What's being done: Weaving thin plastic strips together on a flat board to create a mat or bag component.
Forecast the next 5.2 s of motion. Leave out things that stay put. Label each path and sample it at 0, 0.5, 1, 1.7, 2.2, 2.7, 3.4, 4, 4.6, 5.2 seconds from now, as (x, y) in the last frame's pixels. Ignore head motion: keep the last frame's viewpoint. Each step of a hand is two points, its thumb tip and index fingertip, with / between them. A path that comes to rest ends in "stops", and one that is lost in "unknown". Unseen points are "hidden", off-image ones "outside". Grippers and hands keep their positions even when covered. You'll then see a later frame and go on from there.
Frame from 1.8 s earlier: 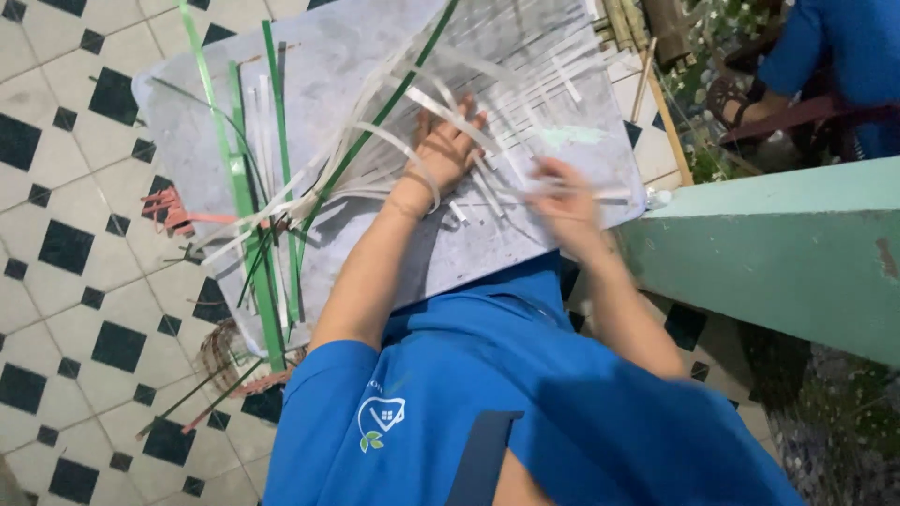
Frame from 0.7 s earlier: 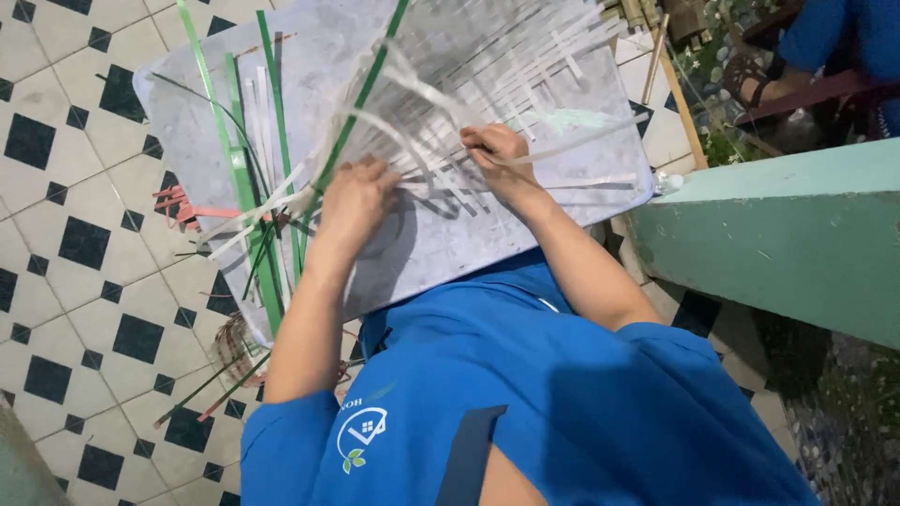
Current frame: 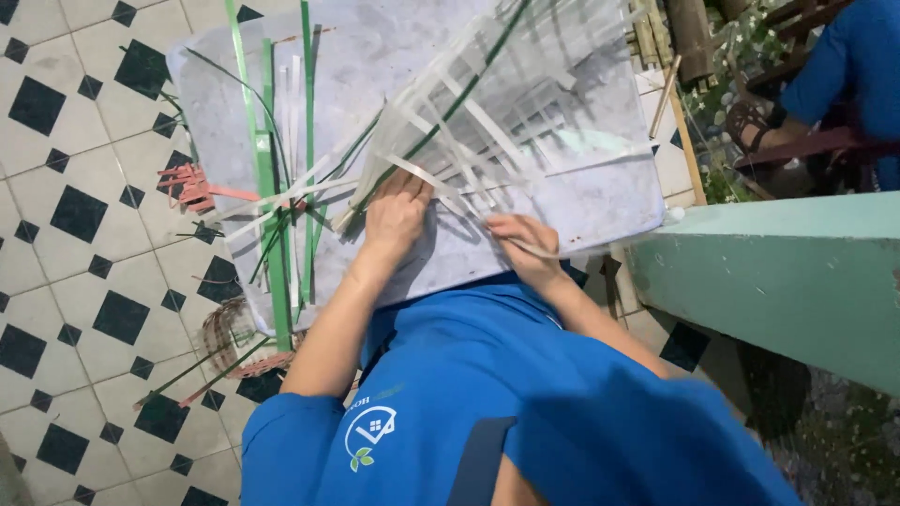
woven white plastic strip mat: (485, 105) (476, 106) (476, 105) (478, 101) (471, 96) (461, 89) (481, 87) stops
left hand: (426, 191)/(434, 182) (425, 188)/(427, 190) (422, 184)/(422, 187) (430, 188)/(429, 187) (430, 185)/(431, 180) (438, 180)/(434, 175) (457, 180)/(449, 171) (459, 188)/(454, 162) (455, 187)/(447, 139) (455, 188)/(444, 141)
right hand: (487, 233)/(488, 232) (480, 222)/(477, 225) (490, 222)/(489, 224) (487, 221)/(484, 225) (485, 226)/(487, 229) (508, 210)/(502, 215) (517, 209)/(513, 216) (500, 204)/(495, 204) (483, 201)/(483, 200) (479, 205)/(471, 201)

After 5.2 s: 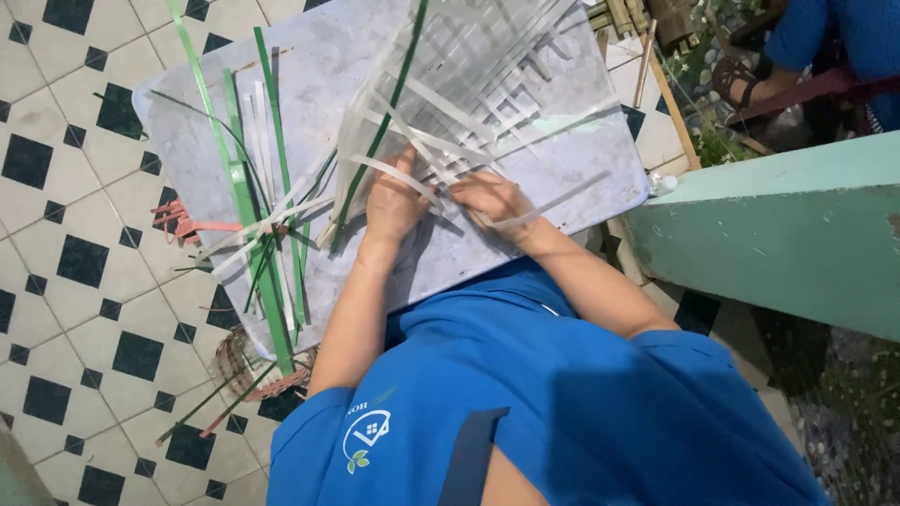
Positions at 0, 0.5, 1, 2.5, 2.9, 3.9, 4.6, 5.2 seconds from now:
left hand: (433, 189)/(414, 143) (433, 190)/(416, 150) (431, 189)/(416, 153) (431, 187)/(417, 154) (421, 166)/(411, 148) (415, 157)/(407, 141) (421, 161)/(428, 138) (449, 190)/(454, 173)
right hand: (455, 204)/(447, 200) (462, 188)/(456, 190) (458, 196)/(454, 195) (447, 198)/(452, 193) (444, 191)/(449, 187) (444, 184)/(444, 186) (479, 212)/(477, 208) (491, 239)/(487, 234)

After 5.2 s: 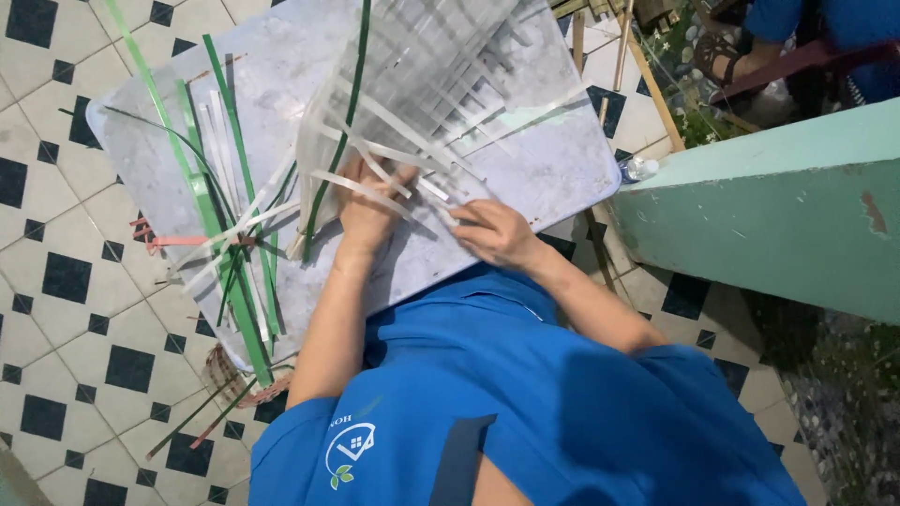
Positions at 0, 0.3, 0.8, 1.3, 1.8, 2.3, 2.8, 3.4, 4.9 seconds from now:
woven white plastic strip mat: (401, 91) (395, 89) (400, 88) (409, 86) (414, 97) (391, 96) (383, 101) (394, 99) (401, 93)
loose white plastic strip: (229, 155) (229, 155) (229, 155) (229, 155) (229, 155) (229, 155) (208, 192) (223, 185) (451, 233)
left hand: (414, 189)/(419, 171) (417, 178)/(415, 169) (413, 178)/(414, 170) (413, 181)/(415, 176) (411, 179)/(408, 166) (362, 221)/(366, 213) (195, 195)/(193, 173) (212, 154)/(193, 158) (373, 200)/(334, 198)
right hand: (459, 238)/(455, 232) (460, 210)/(454, 203) (456, 236)/(456, 226) (473, 172)/(471, 167) (433, 212)/(428, 202) (427, 208)/(422, 197) (429, 206)/(420, 200) (433, 199)/(424, 197) (433, 202)/(439, 158)

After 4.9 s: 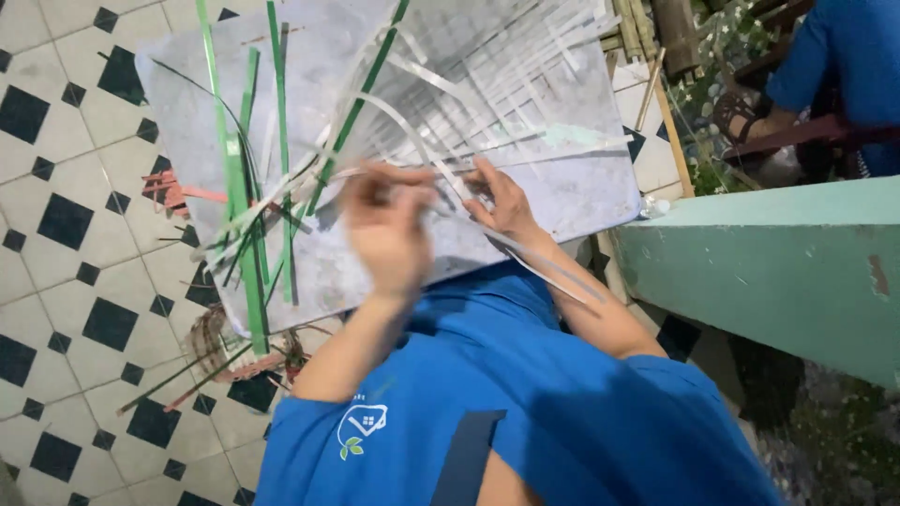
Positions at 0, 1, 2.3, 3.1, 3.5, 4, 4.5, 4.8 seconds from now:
loose white plastic strip: (485, 228) (477, 172) (507, 236) (502, 227) (496, 215) stops
left hand: (425, 179)/(390, 170) (434, 175)/(434, 167) (444, 184)/(437, 147) (450, 177)/(444, 147) (446, 181)/(442, 145) (443, 167)/(438, 142) stops
right hand: (463, 201)/(477, 159) (486, 206)/(480, 183) (495, 186)/(488, 193) (490, 188)/(480, 186) (483, 183)/(474, 183) (477, 180)/(470, 182) (471, 174)/(466, 174) (469, 179)/(465, 171)

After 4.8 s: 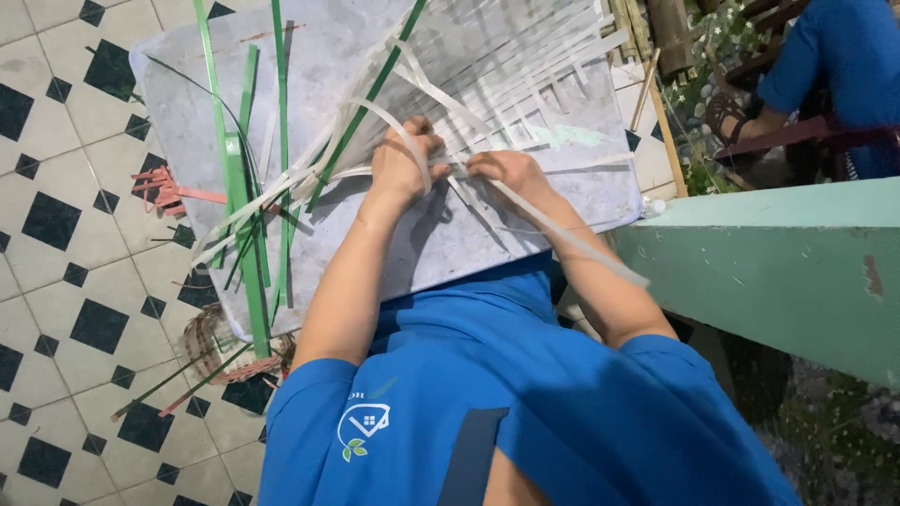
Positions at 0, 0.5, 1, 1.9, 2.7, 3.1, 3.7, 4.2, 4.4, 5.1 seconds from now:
left hand: (447, 169)/(440, 143) (446, 171)/(440, 145) (444, 169)/(441, 147) (444, 169)/(440, 152) (440, 138)/(439, 137) (445, 159)/(438, 148) stops
right hand: (474, 179)/(469, 171) (476, 181)/(466, 180) (474, 184)/(471, 187) (466, 185)/(471, 190) (465, 183)/(471, 182) (467, 192)/(470, 194) (455, 185)/(465, 185) (462, 185)/(462, 190) (459, 186)/(461, 187) (466, 174)/(463, 180)

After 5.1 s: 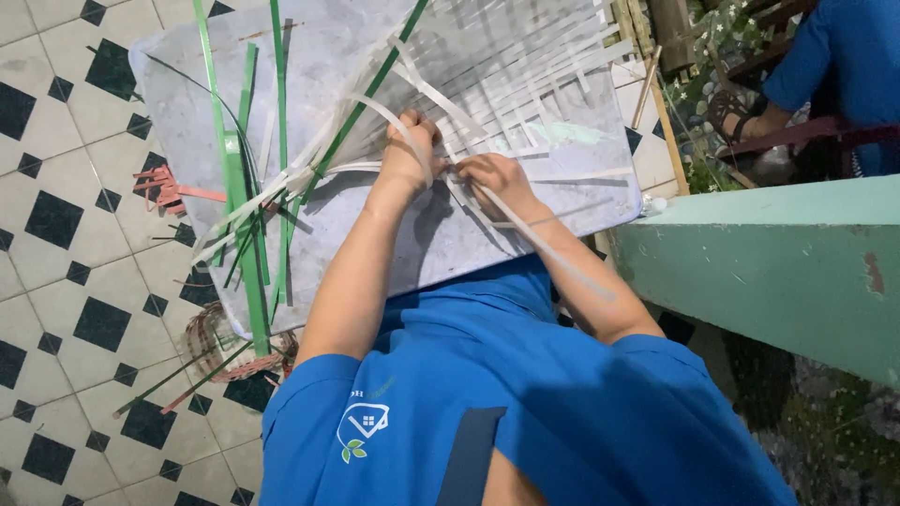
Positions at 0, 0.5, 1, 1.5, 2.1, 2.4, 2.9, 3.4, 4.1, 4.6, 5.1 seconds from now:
left hand: (444, 161)/(433, 141) (438, 154)/(434, 138) (439, 152)/(435, 141) (430, 144)/(433, 144) (428, 142)/(435, 143) (428, 146)/(435, 142) (435, 143)/(438, 141) stops

